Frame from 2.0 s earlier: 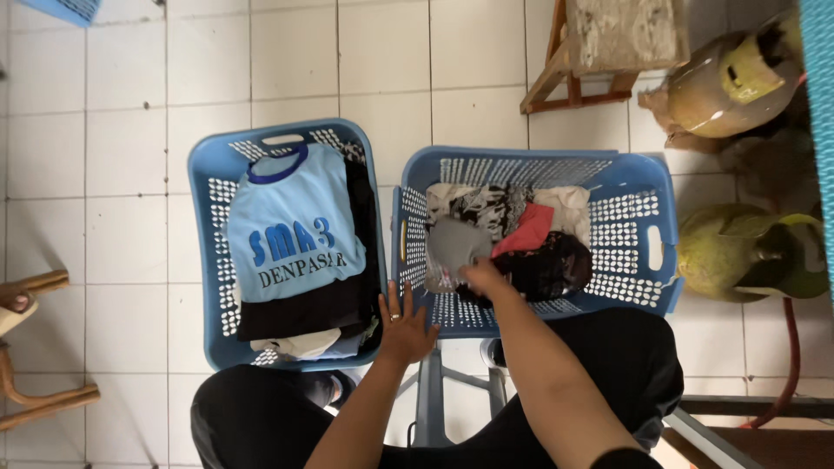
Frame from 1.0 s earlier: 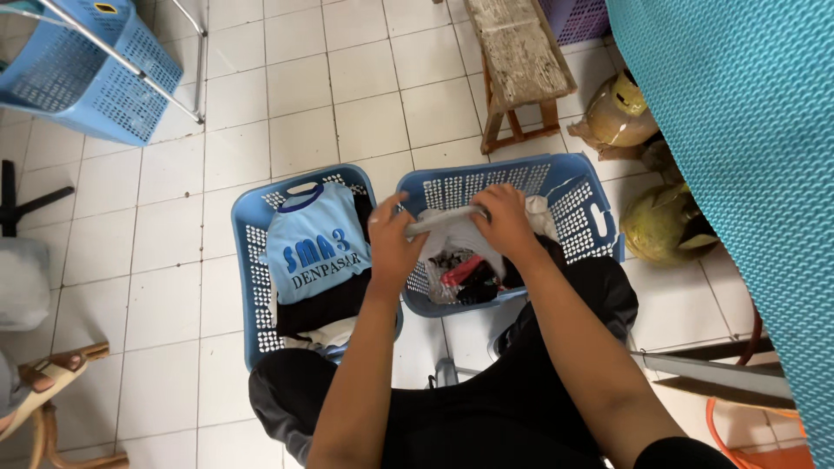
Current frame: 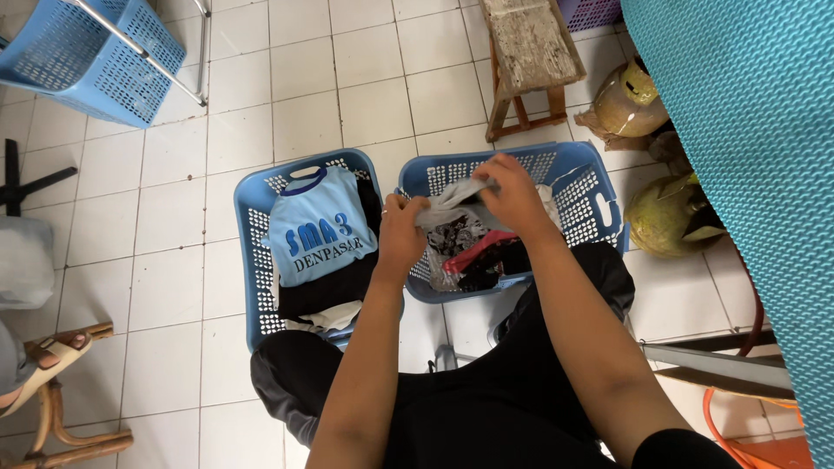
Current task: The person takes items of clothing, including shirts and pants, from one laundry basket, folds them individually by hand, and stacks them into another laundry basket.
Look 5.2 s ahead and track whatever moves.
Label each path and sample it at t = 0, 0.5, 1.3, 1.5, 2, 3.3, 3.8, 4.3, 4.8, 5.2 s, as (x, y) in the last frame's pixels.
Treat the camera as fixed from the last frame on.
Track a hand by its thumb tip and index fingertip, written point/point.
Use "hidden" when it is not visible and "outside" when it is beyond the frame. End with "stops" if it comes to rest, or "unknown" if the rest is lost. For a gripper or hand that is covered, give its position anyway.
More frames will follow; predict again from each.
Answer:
light gray garment: (455, 202) (451, 215) (435, 230) (436, 203) (444, 220) (436, 200) (442, 206) (440, 211) (467, 176) (449, 228)
left hand: (415, 226)/(425, 208) (402, 198)/(402, 211) (399, 163)/(400, 177) (306, 165)/(345, 153) (423, 203)/(413, 190) (381, 187)/(351, 178) (374, 193)/(369, 178) (377, 207)/(379, 190) (417, 197)/(405, 172) (503, 270)/(477, 234)
right hand: (485, 188)/(473, 180) (486, 183)/(488, 172) (462, 200)/(457, 201) (462, 193)/(457, 176) (452, 186)/(443, 191) (484, 177)/(488, 151) (514, 167)/(512, 148) (505, 188)/(503, 180) (533, 154)/(556, 157) (475, 196)/(462, 209)

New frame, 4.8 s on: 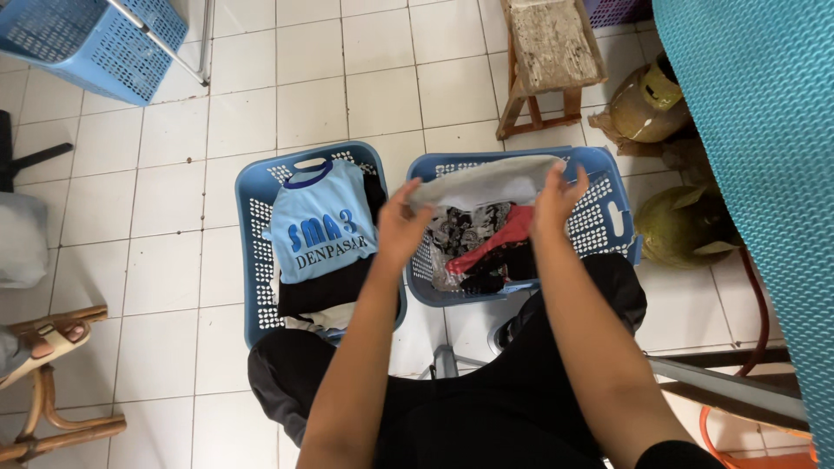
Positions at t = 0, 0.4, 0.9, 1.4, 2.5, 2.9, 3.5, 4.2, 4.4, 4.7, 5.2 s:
light gray garment: (485, 182) (460, 233) (464, 209) (459, 219) (438, 218) (434, 230) (450, 221) (453, 206) (452, 220) (447, 208) (462, 210)
left hand: (433, 204)/(421, 176) (518, 286)/(491, 244) (454, 222)/(478, 255) (432, 219)/(430, 215) (427, 209)/(424, 191) (422, 212)/(425, 173) (422, 217)/(442, 197) (428, 180)/(438, 185) (431, 176)/(440, 178) (421, 179)/(422, 169) (403, 192)/(391, 179)
right hand: (555, 164)/(577, 167) (487, 200)/(473, 212) (500, 187)/(487, 187) (486, 214)/(484, 213) (478, 185)/(494, 163) (465, 204)/(467, 187) (460, 223)/(462, 207) (492, 182)/(512, 175) (461, 201)/(466, 225) (473, 230)/(461, 238) (543, 205)/(530, 200)

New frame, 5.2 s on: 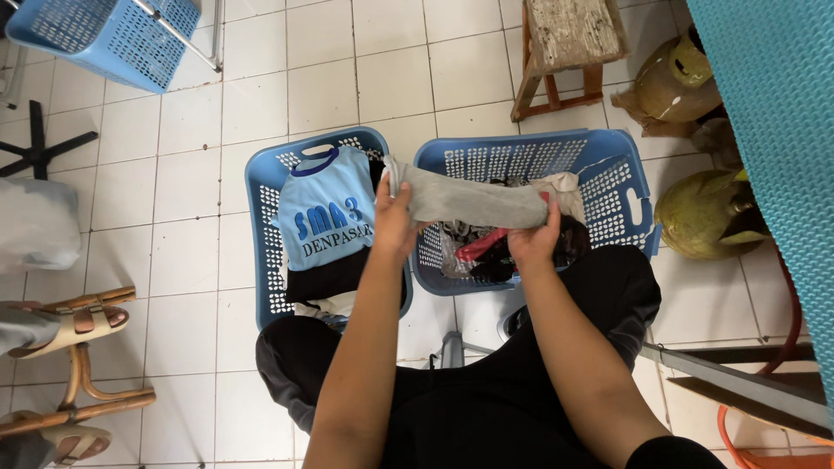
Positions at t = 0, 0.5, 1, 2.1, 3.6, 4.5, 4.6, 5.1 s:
light gray garment: (467, 201) (471, 210) (489, 209) (476, 198) (463, 173) (468, 185) (467, 191) (420, 200)
left hand: (404, 183)/(393, 170) (457, 203)/(455, 199) (432, 227)/(406, 237) (455, 206)/(439, 204) (414, 211)/(404, 198) (408, 219)/(401, 203) (404, 223)/(398, 206) (414, 199)/(412, 179)
right hand: (553, 195)/(540, 190) (497, 203)/(480, 206) (523, 184)/(499, 177) (513, 175)/(493, 168) (517, 149)/(490, 138) (510, 149)/(499, 142) (511, 152)/(506, 147) (405, 192)/(403, 165)

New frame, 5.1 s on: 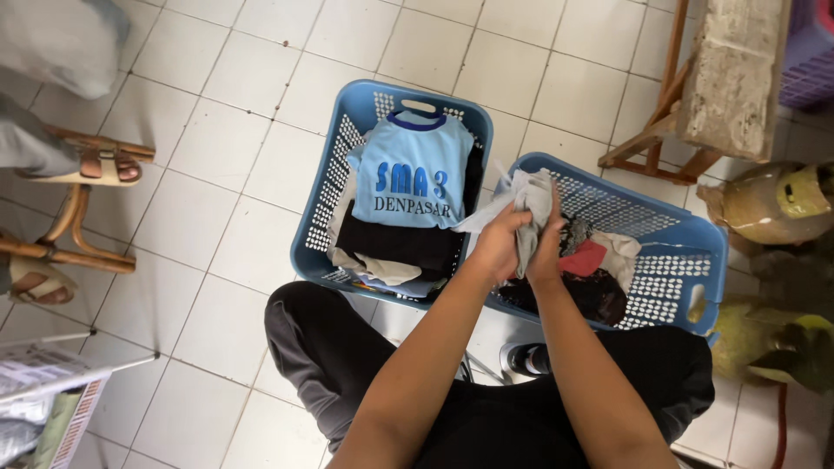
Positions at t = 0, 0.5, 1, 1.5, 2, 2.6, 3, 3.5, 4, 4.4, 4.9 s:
light gray garment: (526, 208) (529, 222) (437, 154) (383, 167) (377, 160) (387, 166) stops
coral red garment: (582, 257) (582, 257) (582, 257) (582, 257) (582, 257) (582, 257) (582, 257) (582, 257) (582, 257) (641, 205) (626, 205)
left hand: (531, 207)/(530, 186) (511, 197)/(504, 174) (386, 167)/(347, 132) (377, 212)/(331, 211) (399, 220)/(385, 191) (407, 228)/(392, 201) (410, 233)/(395, 204) (503, 273)/(505, 233) (509, 306)/(494, 295) (506, 307)/(499, 302) (514, 302)/(505, 304)
right hand: (562, 206)/(550, 173) (537, 209)/(524, 207) (479, 120)/(491, 102) (389, 162)/(395, 131) (386, 180)/(391, 148) (392, 185)/(398, 156) (422, 244)/(424, 220) (491, 296)/(488, 275) (511, 289)/(516, 294) (533, 265)/(535, 263) (532, 272)/(531, 268)

